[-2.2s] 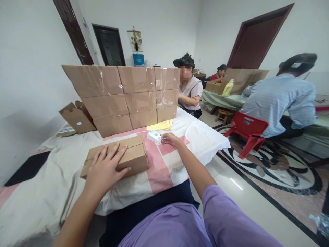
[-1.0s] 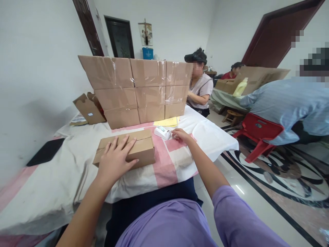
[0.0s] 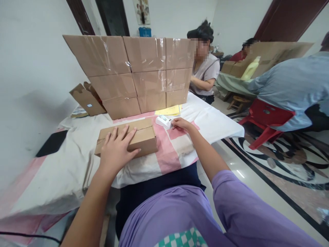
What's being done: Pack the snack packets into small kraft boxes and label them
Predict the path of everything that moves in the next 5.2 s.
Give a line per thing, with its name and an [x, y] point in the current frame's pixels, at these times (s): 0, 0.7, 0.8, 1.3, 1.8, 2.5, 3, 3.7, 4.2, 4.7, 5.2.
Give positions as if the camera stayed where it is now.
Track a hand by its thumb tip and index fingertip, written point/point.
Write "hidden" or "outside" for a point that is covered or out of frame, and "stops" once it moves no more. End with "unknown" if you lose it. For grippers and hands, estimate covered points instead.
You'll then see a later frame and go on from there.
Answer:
small kraft box: [129, 139] [133, 136] [136, 133] [135, 127] [137, 129] [137, 131] [137, 131] [138, 131] [139, 130] stops
strip of clear tape: hidden hidden [170, 123] [154, 117] [145, 125] [147, 126] [148, 127] [149, 129] stops
left hand: [137, 147]/[134, 129] [140, 142]/[138, 125] [143, 138]/[141, 122] [140, 121]/[143, 120] [138, 122]/[147, 115] [137, 117]/[146, 113] [136, 114]/[146, 114] [138, 121]/[147, 115] [138, 120]/[147, 114] [139, 119]/[147, 114] [138, 117]/[146, 112]
right hand: [169, 125]/[173, 125] [171, 121]/[174, 124] [168, 119]/[172, 122] [151, 115]/[153, 115] [141, 120]/[141, 121] [138, 122]/[140, 110] [135, 121]/[144, 114] [137, 123]/[146, 115] [152, 129]/[144, 124] [155, 132]/[146, 124] [155, 131]/[145, 124]

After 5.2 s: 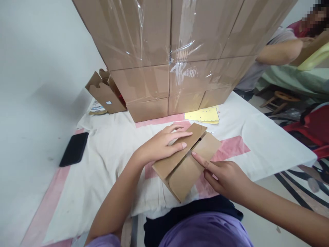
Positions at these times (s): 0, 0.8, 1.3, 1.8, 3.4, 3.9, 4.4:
small kraft box: [186, 161] [188, 158] [185, 161] [185, 159] [177, 154] hidden hidden
strip of clear tape: [190, 152] [183, 155] [179, 158] [178, 158] [169, 154] stops
left hand: [186, 147]/[192, 135] [193, 173]/[189, 139] [192, 180]/[194, 158] [193, 186]/[211, 162] [112, 103]/[107, 103] [111, 103]/[106, 104] [114, 100]/[115, 105]
right hand: [207, 168]/[192, 154] [203, 168]/[190, 153] [199, 168]/[188, 150] [198, 173]/[188, 152] [188, 165]/[202, 138] unknown

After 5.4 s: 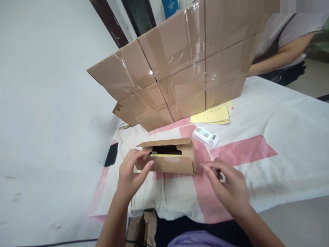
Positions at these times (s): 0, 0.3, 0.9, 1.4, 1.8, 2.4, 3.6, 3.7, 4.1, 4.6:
small kraft box: [167, 156] [167, 153] [169, 157] [171, 154] [172, 153] [171, 155] [173, 152] [174, 152] stops
small white label sticker: [204, 166] [201, 155] [196, 155] [194, 154] [194, 154] [193, 157] hidden hidden hidden hidden
left hand: [152, 162]/[151, 156] [151, 153]/[154, 151] [156, 154]/[157, 153] [157, 153]/[158, 152] [158, 152]/[159, 151] [158, 152]/[160, 151] [161, 150]/[158, 144] stops
right hand: [205, 168]/[204, 173] [202, 156]/[201, 158] [200, 156]/[196, 158] [197, 164]/[190, 155] [200, 163]/[191, 153] [198, 163]/[191, 153] [197, 153]/[192, 138] [193, 149]/[186, 134] [189, 151]/[173, 143] [193, 151]/[176, 144]

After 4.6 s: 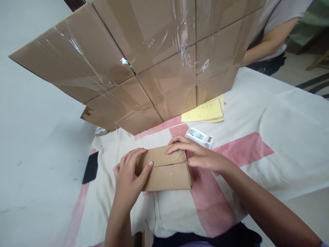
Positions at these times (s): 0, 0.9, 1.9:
small kraft box: [164, 169] [163, 167] [314, 108]
left hand: [149, 161]/[147, 152] [152, 159]/[148, 150] [142, 181]/[143, 178]
right hand: [189, 163]/[168, 156] [184, 161]/[170, 155] outside

